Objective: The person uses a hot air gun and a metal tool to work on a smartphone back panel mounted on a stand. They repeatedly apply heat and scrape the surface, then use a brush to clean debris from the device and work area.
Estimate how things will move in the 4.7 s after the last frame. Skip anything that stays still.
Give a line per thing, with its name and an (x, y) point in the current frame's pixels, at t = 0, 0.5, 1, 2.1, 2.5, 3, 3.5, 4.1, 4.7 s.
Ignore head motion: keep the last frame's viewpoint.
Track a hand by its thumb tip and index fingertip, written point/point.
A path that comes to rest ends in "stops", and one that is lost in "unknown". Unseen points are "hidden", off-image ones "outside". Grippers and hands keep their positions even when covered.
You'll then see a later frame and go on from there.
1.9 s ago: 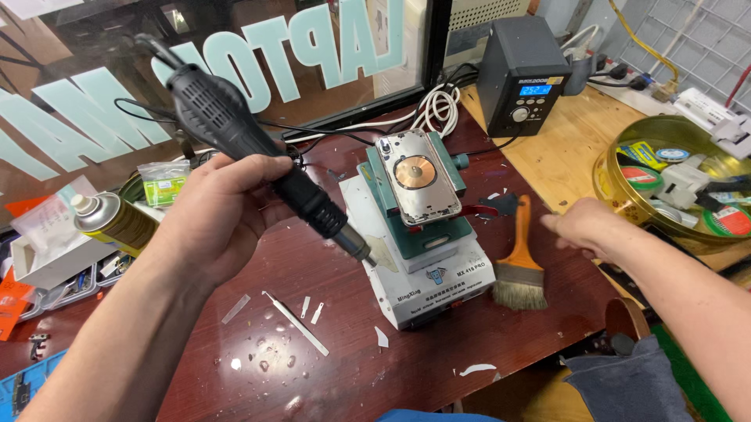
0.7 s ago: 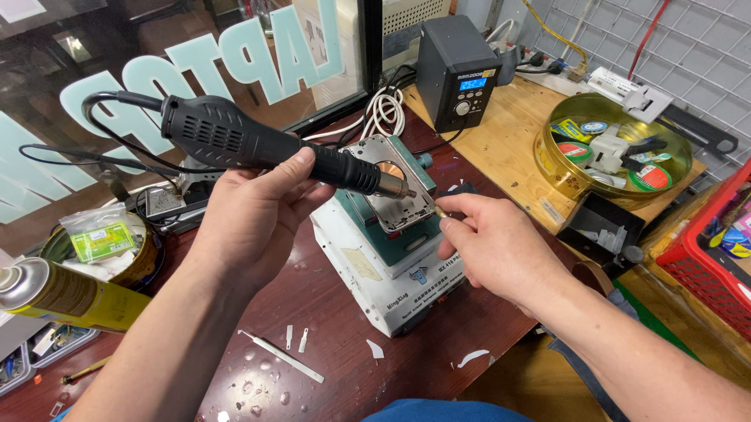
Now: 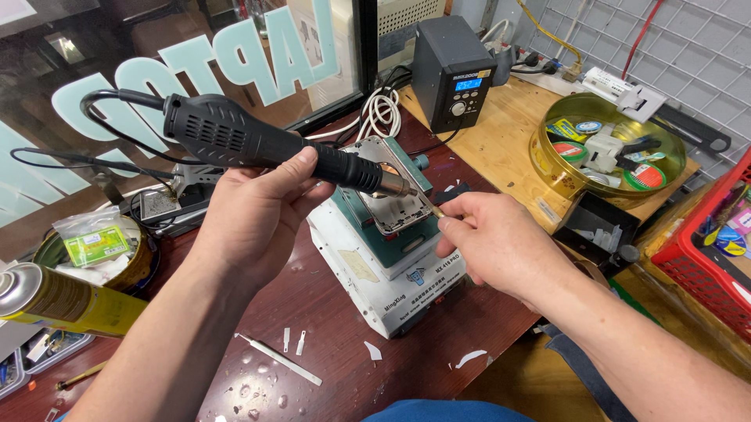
black hot air gun: (275, 148) (272, 137) (282, 133) (261, 108) (255, 97) (255, 90) (245, 93) (250, 93) (251, 92)
metal scraper knife: (438, 212) (435, 212) (432, 205) (412, 173) (400, 160) (394, 147) (393, 153) (396, 155) hidden
left hand: (304, 153)/(307, 153) (307, 147)/(309, 148) (321, 144)/(320, 145) (299, 118)/(297, 121) (292, 107)/(291, 108) (291, 99)/(288, 98) (283, 105)/(281, 105) (288, 105)/(286, 104) (290, 104)/(288, 103)
right hand: (437, 222)/(434, 228) (437, 220)/(445, 244) (436, 214)/(451, 241) (419, 182)/(435, 201) (411, 170)/(425, 185) (400, 155)/(416, 171) (403, 162)/(422, 185) stops

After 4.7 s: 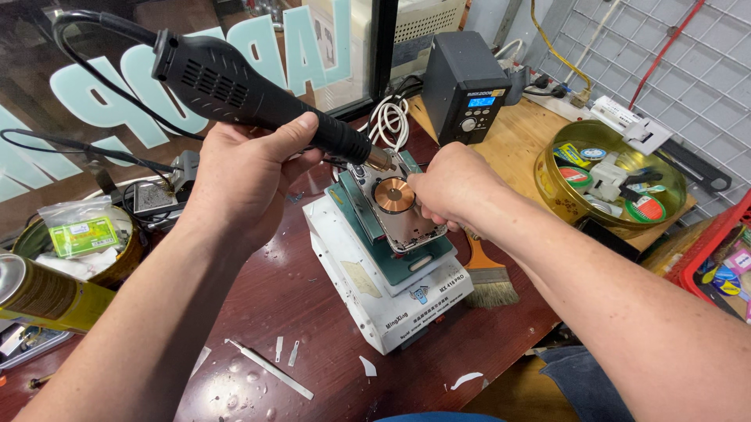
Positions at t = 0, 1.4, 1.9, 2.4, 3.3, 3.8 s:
black hot air gun: (269, 104) (167, 193) (184, 189) (221, 177) (221, 210) (219, 204)
metal scraper knife: hidden (459, 98) (438, 259) (421, 263) (416, 260) (407, 260)
left hand: (309, 120)/(306, 118) (204, 205)/(208, 200) (218, 199)/(228, 200) (266, 193)/(274, 190) (256, 218)/(253, 196) (255, 213)/(252, 189)
right hand: (413, 180)/(427, 210) (446, 116)/(463, 138) (442, 265)/(431, 237) (422, 283)/(415, 251) (426, 276)/(414, 249) (414, 276)/(405, 249)

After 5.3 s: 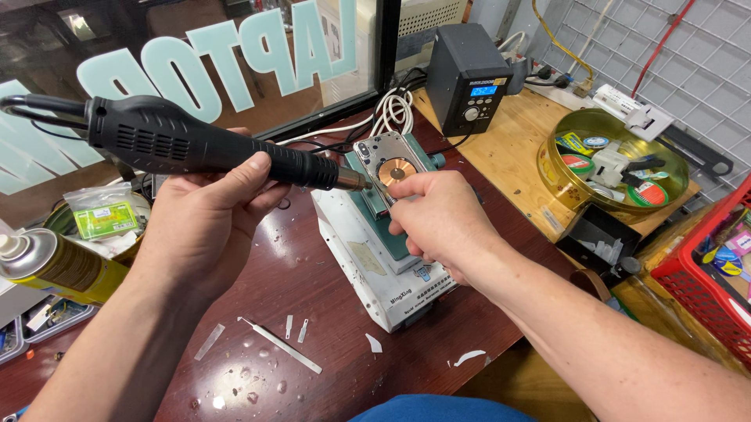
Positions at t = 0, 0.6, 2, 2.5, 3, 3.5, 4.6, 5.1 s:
black hot air gun: (223, 152) (221, 144) (205, 137) (215, 150) (231, 158) (206, 184) (233, 245) (237, 216)
metal scraper knife: (387, 199) (377, 188) hidden (414, 226) (409, 226) (530, 179) (448, 136) (447, 186)
green phone clamp stand: (387, 209) (387, 209) (387, 209) (387, 209) (387, 209) (387, 209) (387, 209) (407, 197)
left hand: (257, 159)/(252, 139) (256, 149)/(253, 141) (238, 139)/(239, 136) (246, 156)/(249, 152) (261, 165)/(265, 155) (234, 200)/(236, 192) (272, 260)/(258, 247) (275, 234)/(263, 222)
right hand: (396, 214)/(390, 192) (390, 201)/(383, 180) (408, 188)/(399, 165) (418, 240)/(409, 220) (412, 238)/(403, 222) (502, 186)/(497, 193) (448, 151)/(438, 152) (428, 200)/(436, 199)

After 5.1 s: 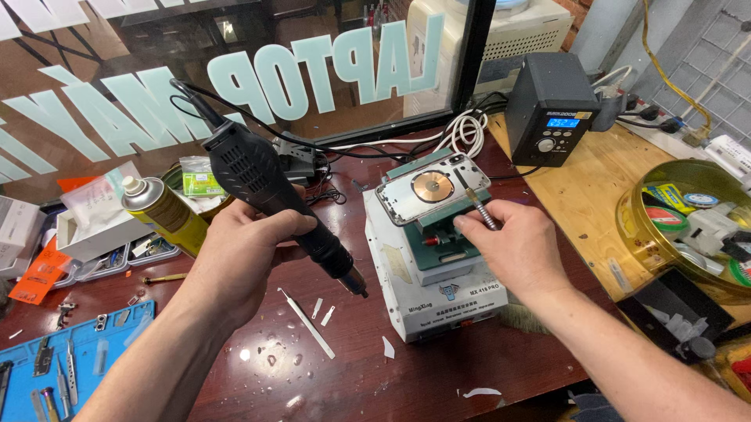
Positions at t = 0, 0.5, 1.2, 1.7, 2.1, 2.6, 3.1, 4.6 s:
black hot air gun: (279, 197) (245, 180) (244, 157) (237, 178) (224, 157) (245, 141) (249, 148) (255, 145)
metal scraper knife: (483, 213) (529, 212) (515, 223) (518, 233) (480, 231) (419, 231) (421, 229) (413, 227)
left hand: (306, 220)/(300, 208) (268, 203)/(266, 191) (266, 182)/(267, 174) (261, 189)/(265, 183) (245, 172)/(253, 161) (266, 155)/(275, 138) (272, 160)/(279, 146) (278, 159)/(285, 146)
right hand: (461, 223)/(471, 224) (495, 204)/(503, 219) (494, 231)/(495, 229) (495, 243)/(516, 255) (476, 241)/(473, 224) (430, 239)/(425, 233) (432, 233)/(423, 227) (423, 228)/(417, 222)

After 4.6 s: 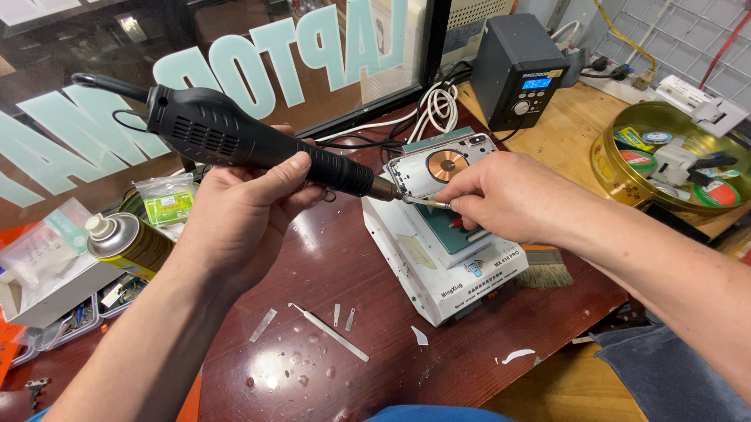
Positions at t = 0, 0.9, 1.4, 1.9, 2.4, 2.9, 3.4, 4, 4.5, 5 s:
black hot air gun: (268, 147) (264, 153) (265, 153) (270, 151) (271, 153) (270, 154) (267, 153) (258, 153) (238, 187) (239, 194)
metal scraper knife: (439, 205) (441, 206) (442, 203) (440, 206) (435, 209) (427, 211) (422, 214) (420, 215) (640, 170) (529, 212)
orange-handled brush: (540, 260) (540, 260) (540, 260) (540, 260) (540, 260) (540, 260) (540, 260) (540, 260) (540, 260) (526, 239)
left hand: (298, 157)/(299, 142) (291, 162)/(289, 141) (296, 165)/(294, 145) (298, 162)/(296, 140) (300, 164)/(301, 147) (299, 164)/(300, 148) (295, 164)/(295, 146) (287, 163)/(286, 143) (267, 196)/(266, 182) (279, 210)/(274, 203)
right hand: (452, 204)/(441, 200) (451, 212)/(440, 205) (451, 208)/(440, 204) (448, 211)/(439, 209) (442, 216)/(434, 209) (436, 220)/(428, 211) (430, 226)/(424, 212) (426, 225)/(423, 216) (583, 176)/(591, 182) (509, 234)/(533, 230)

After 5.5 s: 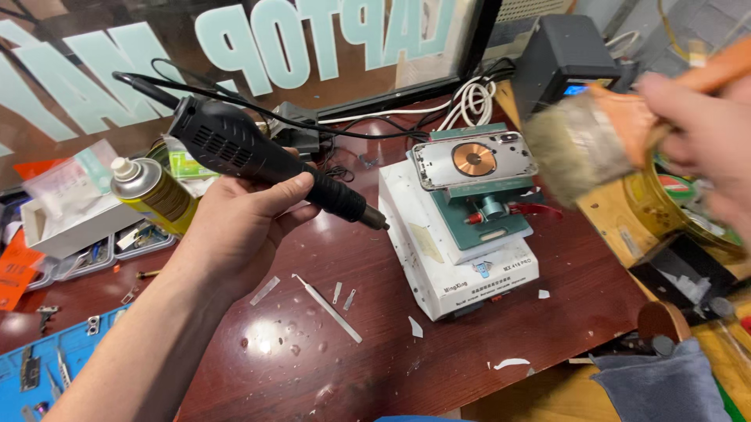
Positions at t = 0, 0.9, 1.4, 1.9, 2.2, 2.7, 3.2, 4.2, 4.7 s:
black hot air gun: (272, 162) (247, 141) (249, 147) (266, 118) (276, 100) (286, 112) (289, 116) (262, 107) (268, 101)
metal scraper knife: (547, 184) (511, 58) (550, 58) (633, 231) (656, 197) (465, 193) (453, 200) (458, 190) (442, 184)
orange-handled brush: (628, 123) (346, 130) (419, 123) (571, 268) (553, 265) stops
left hand: (302, 176)/(299, 162) (274, 159)/(275, 151) (283, 162)/(283, 152) (283, 123)/(284, 126) (298, 105)/(299, 105) (309, 118)/(308, 115) (314, 124)/(316, 122) (290, 117)/(292, 114) (294, 109)/(298, 106)
right hand: (617, 95)/(650, 98) (465, 102)/(495, 108) (524, 94)/(563, 94) (568, 252)/(589, 260) (635, 196)/(634, 211) (465, 195)/(454, 182) (457, 201)/(449, 194) (452, 194)/(454, 173) (448, 192)/(448, 177)

